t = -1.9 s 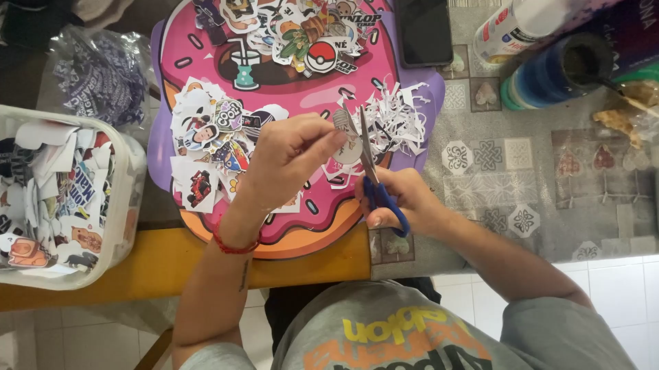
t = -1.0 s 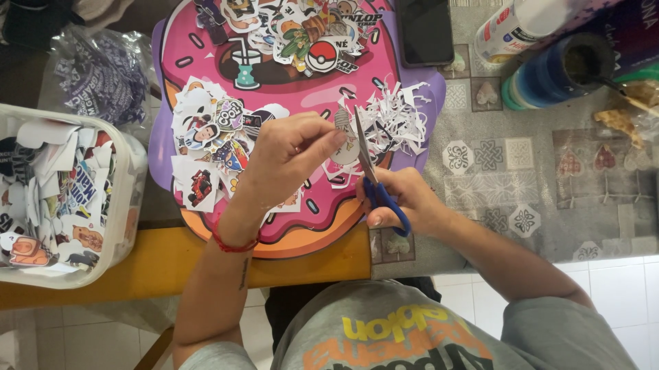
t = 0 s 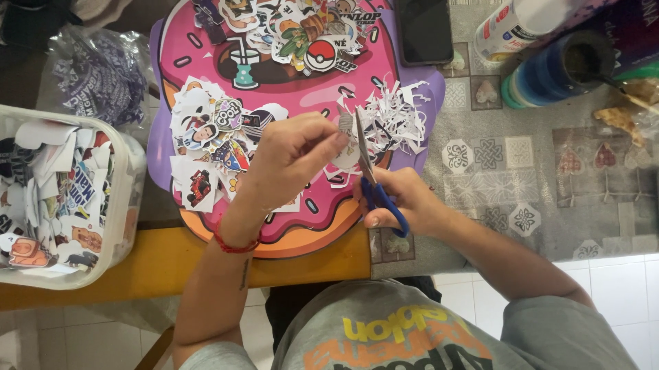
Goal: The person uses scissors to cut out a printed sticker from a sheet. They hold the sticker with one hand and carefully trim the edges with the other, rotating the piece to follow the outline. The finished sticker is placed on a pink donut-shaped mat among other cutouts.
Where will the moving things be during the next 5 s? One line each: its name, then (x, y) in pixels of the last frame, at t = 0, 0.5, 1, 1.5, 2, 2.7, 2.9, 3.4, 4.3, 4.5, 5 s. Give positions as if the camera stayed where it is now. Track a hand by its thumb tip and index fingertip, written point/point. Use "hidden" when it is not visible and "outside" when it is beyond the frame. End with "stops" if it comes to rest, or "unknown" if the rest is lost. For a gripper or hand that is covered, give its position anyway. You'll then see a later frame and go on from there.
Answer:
white oval sticker with gray print: (347, 143) (347, 146) (345, 147) (349, 149) (351, 152) (353, 151) (355, 151) (358, 154) (362, 166) stops

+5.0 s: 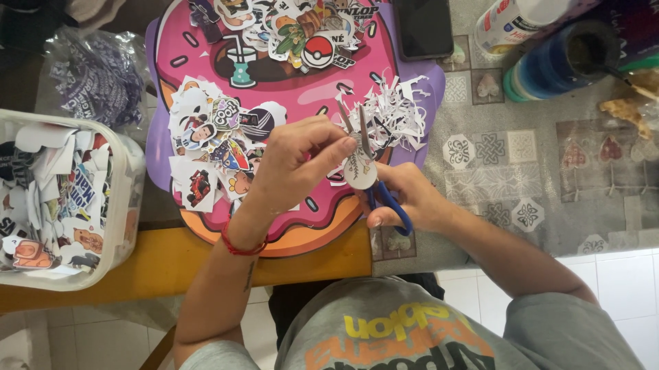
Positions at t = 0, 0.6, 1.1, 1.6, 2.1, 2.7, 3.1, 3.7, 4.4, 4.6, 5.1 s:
white oval sticker with gray print: (359, 164) (381, 161) (376, 161) (369, 161) (355, 162) (358, 162) (373, 162) (375, 161) (368, 165) (359, 170) (355, 173)
right hand: (362, 229)/(364, 200) (369, 223)/(370, 202) (367, 222)/(364, 196) (369, 221)/(366, 197) (368, 222)/(363, 197) (366, 222)/(365, 197) (370, 219)/(363, 195) (370, 219)/(365, 196) (371, 217)/(366, 194) (367, 229)/(367, 200) (362, 233)/(370, 203)

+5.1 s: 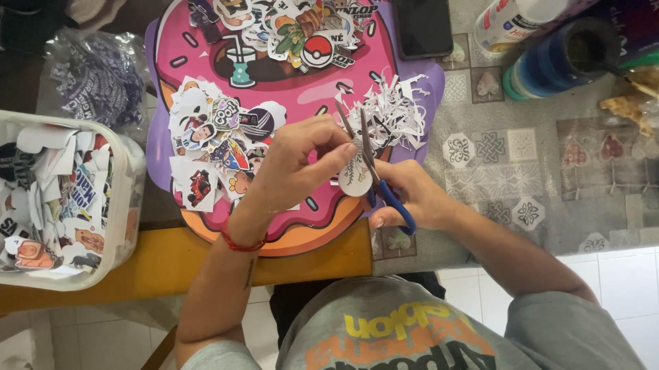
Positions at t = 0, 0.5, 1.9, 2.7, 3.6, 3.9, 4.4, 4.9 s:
blue-handled scissors: (371, 168) (370, 168) (378, 159) (399, 146) (400, 157) (399, 157) (399, 152) (407, 148)
white oval sticker with gray print: (354, 173) (354, 173) (380, 164) (268, 72) (245, 4) (248, 6) hidden hidden
left hand: (351, 146)/(353, 155) (352, 146)/(351, 156) (364, 145)/(362, 153) (253, 52)/(260, 57) (242, 15)/(249, 17) (243, 16)/(248, 16) (234, 9)/(243, 12) unknown
right hand: (361, 233)/(370, 202) (363, 235)/(371, 203) (369, 220)/(361, 197) (389, 188)/(370, 164) (384, 205)/(371, 179) (383, 205)/(371, 178) (378, 198)/(371, 173) (408, 187)/(379, 175)

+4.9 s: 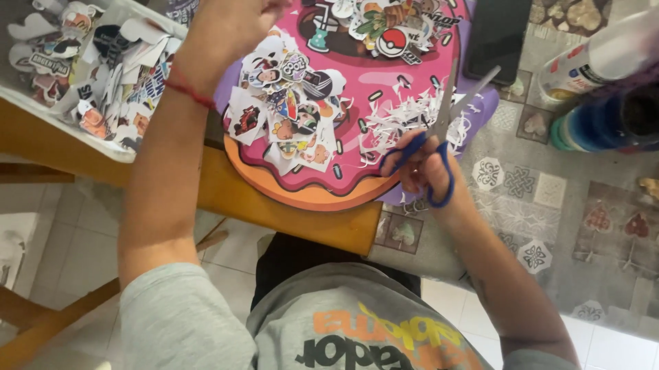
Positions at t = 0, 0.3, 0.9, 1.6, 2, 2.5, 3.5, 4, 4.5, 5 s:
blue-handled scissors: (439, 131) (464, 118) (473, 117) (458, 123) (448, 121) (450, 124) (441, 126) (477, 110) (486, 115) (478, 119)
man's face sticker: (266, 76) (266, 76) (266, 76) (266, 76) (270, 73) (294, 86) (370, 129) (423, 123) (423, 121) outside
right hand: (428, 162)/(404, 152) (480, 139)/(426, 143) (486, 142)/(432, 148) (463, 142)/(436, 152) (461, 131)/(422, 145) (456, 136)/(418, 148) (401, 153)/(405, 134) (426, 131)/(441, 115) (432, 134)/(448, 119) (439, 139)/(436, 139)

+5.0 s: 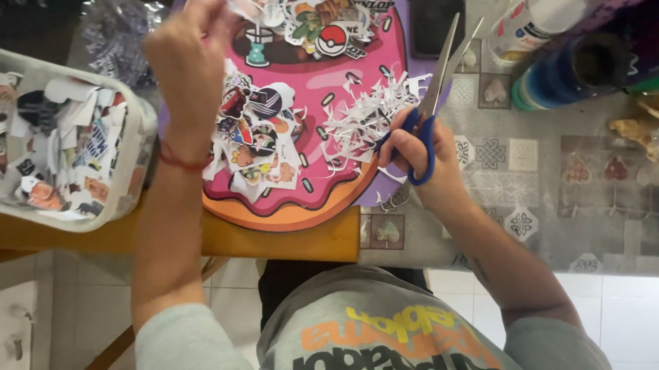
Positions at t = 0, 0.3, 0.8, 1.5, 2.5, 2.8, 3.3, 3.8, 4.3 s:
blue-handled scissors: (428, 105) (420, 111) (424, 114) (418, 115) (419, 113) (413, 117) (370, 140) (365, 139) (371, 141)
man's face sticker: (245, 8) (228, 1) hidden hidden hidden hidden (234, 4) stops
dark red cartoon car sticker: (233, 101) (233, 101) (233, 101) (233, 101) (239, 102) (255, 124) (342, 96) (344, 90) (350, 97)
left hand: (232, 11)/(224, 6) outside/(215, 3) (251, 24)/(256, 13) (338, 211)/(327, 202) (239, 105)/(235, 111) (255, 121)/(264, 132) (331, 95)/(321, 123) (336, 91)/(331, 111) (346, 109)/(338, 127)
right hand: (394, 134)/(393, 133) (385, 143)/(385, 140) (388, 144)/(388, 140) (388, 138)/(386, 132) (388, 141)/(387, 140) (383, 144)/(385, 143) (353, 170)/(357, 177) (349, 187)/(356, 170) (351, 187)/(355, 164)

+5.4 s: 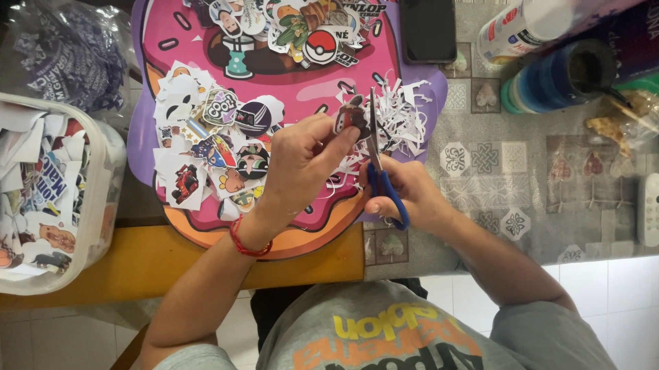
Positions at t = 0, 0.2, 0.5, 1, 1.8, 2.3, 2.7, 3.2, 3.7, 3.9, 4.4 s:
left hand: (348, 129)/(344, 151) (350, 130)/(343, 153) (351, 131)/(342, 153) (352, 132)/(342, 152) (349, 137)/(349, 146) (349, 129)/(345, 146) (347, 126)/(345, 141) (354, 128)/(352, 141) (354, 130)/(355, 141) (354, 130)/(355, 141) (355, 133)/(353, 148)

